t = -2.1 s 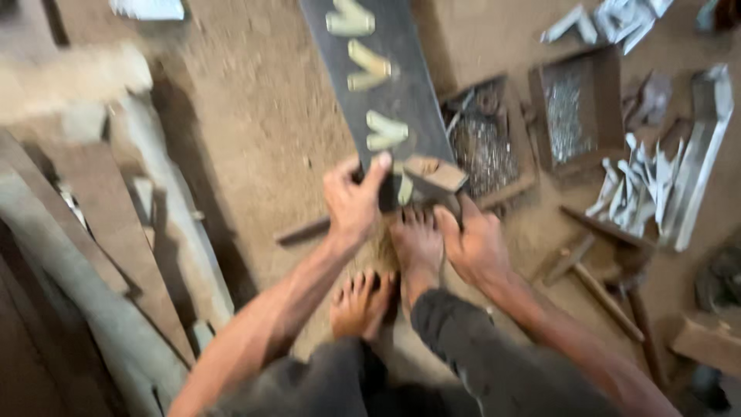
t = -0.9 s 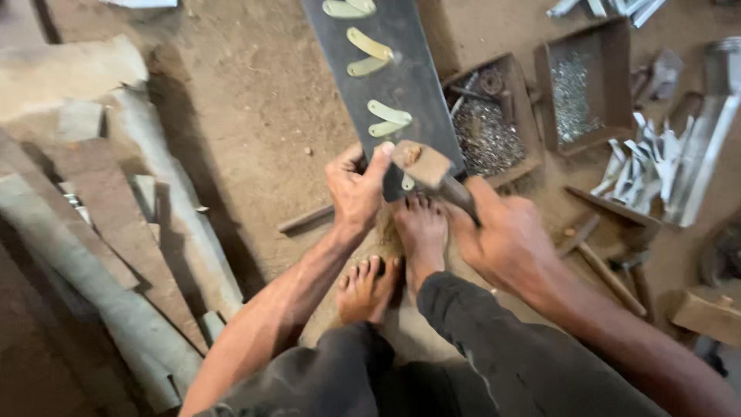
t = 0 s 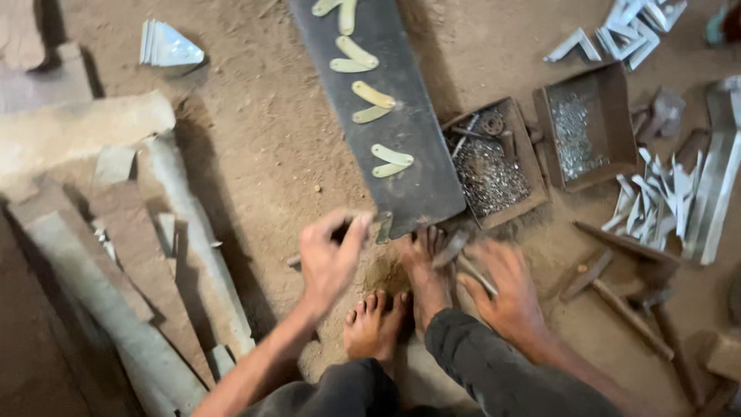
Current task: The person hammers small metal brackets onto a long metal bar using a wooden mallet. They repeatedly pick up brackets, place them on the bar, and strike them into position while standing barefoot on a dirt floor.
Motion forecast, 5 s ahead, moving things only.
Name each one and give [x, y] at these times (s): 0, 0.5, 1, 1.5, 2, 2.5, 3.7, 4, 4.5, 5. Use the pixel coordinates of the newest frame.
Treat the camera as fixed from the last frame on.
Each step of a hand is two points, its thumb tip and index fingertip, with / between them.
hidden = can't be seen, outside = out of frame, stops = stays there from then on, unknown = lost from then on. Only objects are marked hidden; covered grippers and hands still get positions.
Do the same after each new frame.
wooden-handled hammer with a block head: [465, 262] [487, 289] [510, 320] [473, 256] [449, 224] [505, 260] [456, 235] [459, 228] [460, 228] [466, 230]
pale brass two-arm hinged bracket: [382, 225] [449, 242] [435, 240] [416, 205] [421, 220] [416, 184] [407, 193] stops
left hand: [371, 219]/[376, 222] [425, 247]/[427, 242] [429, 241]/[421, 246] [408, 214]/[388, 203] [407, 213]/[406, 206] [416, 179]/[411, 168] [399, 197]/[401, 188] [402, 194]/[401, 190] [401, 195]/[401, 189] [397, 197]/[396, 200]
right hand: [458, 277]/[467, 253] [462, 239]/[451, 236] [438, 248]/[436, 253] [468, 281]/[484, 268] [469, 261]/[477, 255] [500, 285]/[506, 296] [467, 257]/[476, 242] [465, 253]/[475, 240] [417, 249]/[429, 238] [471, 252]/[480, 239]

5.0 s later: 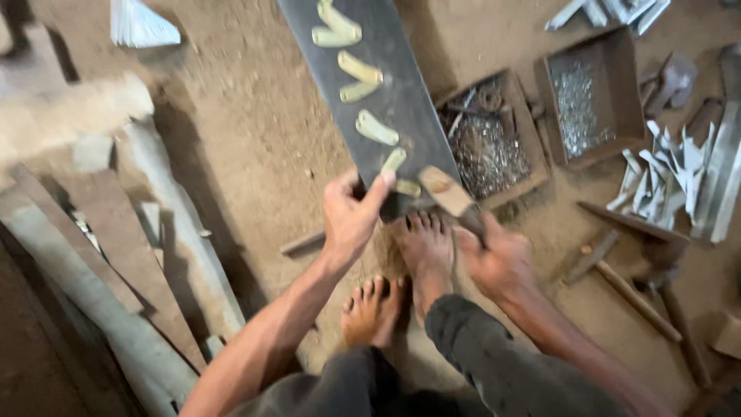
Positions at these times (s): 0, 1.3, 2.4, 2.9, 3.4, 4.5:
wooden-handled hammer with a block head: [461, 208] [462, 206] [488, 212] [490, 226] stops
pale brass two-arm hinged bracket: [397, 170] [401, 185] [394, 187] [275, 221] stops
pale brass two-arm hinged bracket: [376, 129] [376, 129] [376, 129] [376, 129] [390, 141] [406, 136]
left hand: [388, 175]/[387, 179] [403, 194]/[396, 173] [390, 198]/[385, 186] [383, 163]/[375, 140] [386, 179]/[382, 144] [395, 177]/[396, 151]
right hand: [468, 232]/[476, 218] [408, 231]/[409, 210] [483, 248]/[495, 243] [476, 248]/[486, 248] [473, 248]/[482, 245] [474, 250]/[481, 242]

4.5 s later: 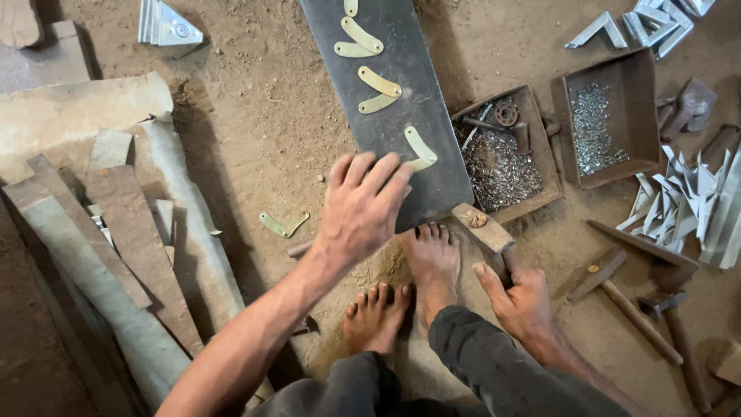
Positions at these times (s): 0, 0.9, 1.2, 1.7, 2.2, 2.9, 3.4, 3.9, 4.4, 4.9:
wooden-handled hammer with a block head: [494, 246] [497, 216] [444, 198] [456, 177] [446, 173] [468, 236] [451, 188] [438, 195] [460, 183] [437, 190]
pale brass two-arm hinged bracket: [420, 153] [408, 178] [404, 177] [410, 176] [410, 180] [411, 182] [410, 190] [408, 194] [409, 185] [409, 194]
left hand: [406, 191]/[408, 165] [386, 162]/[387, 160] [385, 164]/[384, 168] [386, 164]/[384, 163] [390, 160]/[381, 173] [391, 165]/[391, 165] [390, 164]/[388, 161] [389, 166]/[387, 165] [388, 168]/[387, 159] [391, 165]/[384, 168]
right hand: [480, 267]/[487, 258] [476, 231]/[477, 224] [456, 221]/[477, 213] [459, 214]/[462, 216] [466, 215]/[483, 212] [458, 231]/[473, 218] [467, 221]/[471, 233] [460, 239]/[487, 234] [462, 218]/[465, 224] [466, 234]/[489, 232]

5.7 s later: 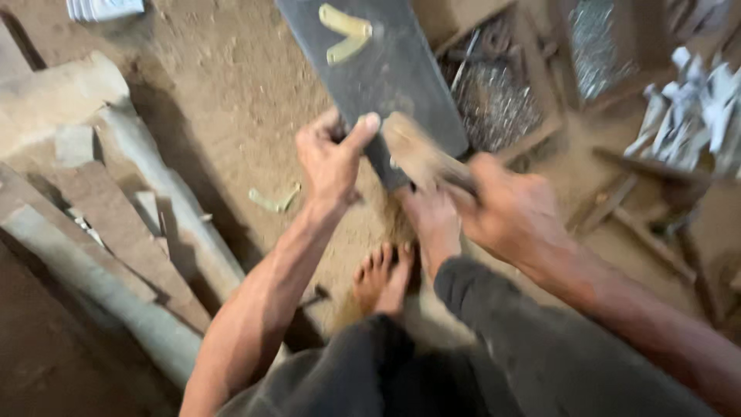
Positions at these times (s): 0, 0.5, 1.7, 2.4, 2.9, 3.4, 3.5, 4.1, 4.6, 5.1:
wooden-handled hammer with a block head: [434, 163] hidden [461, 196] [458, 120] [477, 136] [506, 145] [461, 124] [466, 113] [461, 122] [479, 148]
pale brass two-arm hinged bracket: [394, 154] [364, 159] [394, 119] [387, 101] stops
left hand: [372, 121]/[367, 127] [356, 146]/[355, 163] [387, 127]/[380, 115] [382, 124]/[374, 101] [372, 98]/[376, 91] [390, 106]/[377, 85] stops
right hand: [464, 197]/[482, 185] [446, 198]/[449, 162] [466, 212]/[479, 191] [461, 159]/[469, 127] [488, 181]/[498, 153] [473, 150]/[486, 107] [469, 153]/[481, 111] [474, 148]/[480, 123] [442, 154]/[448, 124] [467, 155]/[474, 126]

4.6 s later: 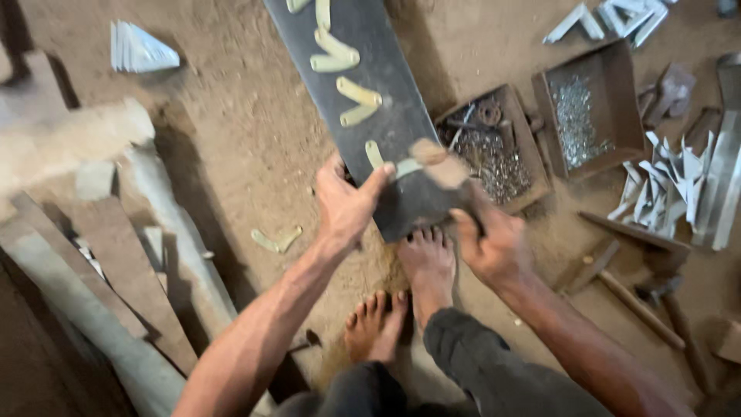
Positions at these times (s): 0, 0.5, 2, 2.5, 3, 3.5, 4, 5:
wooden-handled hammer with a block head: [456, 185] [473, 211] [496, 225] [487, 207] [460, 198] [453, 196] [499, 221] [491, 197]
pale brass two-arm hinged bracket: [388, 163] [391, 163] [387, 171] [387, 170] [388, 171] [387, 171] [360, 176] [307, 186]
golden brass two-arm hinged bracket: [360, 101] [360, 101] [360, 101] [360, 101] [360, 101] [360, 101] [360, 101] [398, 164]
left hand: [388, 169]/[380, 150] [389, 164]/[380, 149] [381, 173]/[378, 162] [380, 170]/[377, 158] [382, 172]/[378, 158] [381, 173]/[377, 161] [311, 164]/[293, 140] [382, 157]/[375, 146]
right hand: [437, 214]/[444, 186] [461, 217]/[468, 190] [467, 232]/[471, 201] [469, 239]/[477, 207] [464, 234]/[473, 200] [458, 230]/[468, 200] [495, 258]/[501, 242] [483, 230]/[484, 221]

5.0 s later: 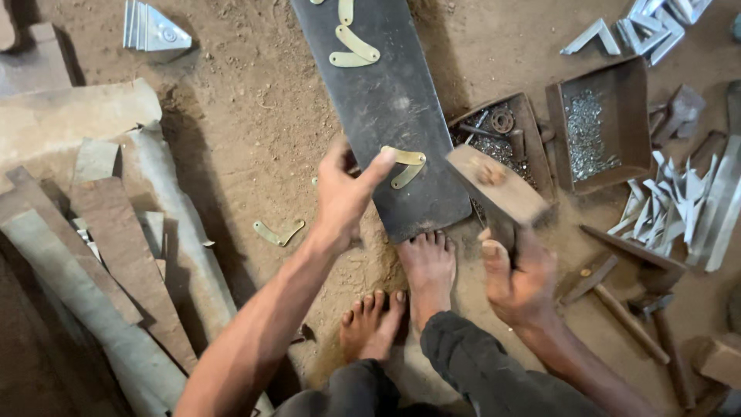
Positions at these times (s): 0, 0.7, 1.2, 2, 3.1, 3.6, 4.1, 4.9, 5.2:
wooden-handled hammer with a block head: [500, 206] [482, 157] [462, 213] [442, 171] [445, 154] [461, 172] [474, 167] hidden hidden
golden brass two-arm hinged bracket: [408, 166] [411, 165] [409, 164] [404, 165] [409, 165] [407, 162] [405, 161] [426, 238] [422, 230]
left hand: [393, 158]/[386, 146] [392, 152]/[388, 147] [394, 150]/[388, 147] [391, 148]/[385, 142] [387, 151]/[385, 148] [390, 147]/[385, 144] [389, 150]/[386, 148] [398, 238]/[408, 242] [408, 231]/[408, 233]
right hand: [490, 238]/[491, 230] [491, 209]/[492, 216] [471, 230]/[495, 220] [473, 223]/[498, 223] [474, 204]/[501, 210] [470, 224]/[486, 231] [490, 226]/[495, 239] [436, 248]/[429, 248] [435, 253]/[431, 253]

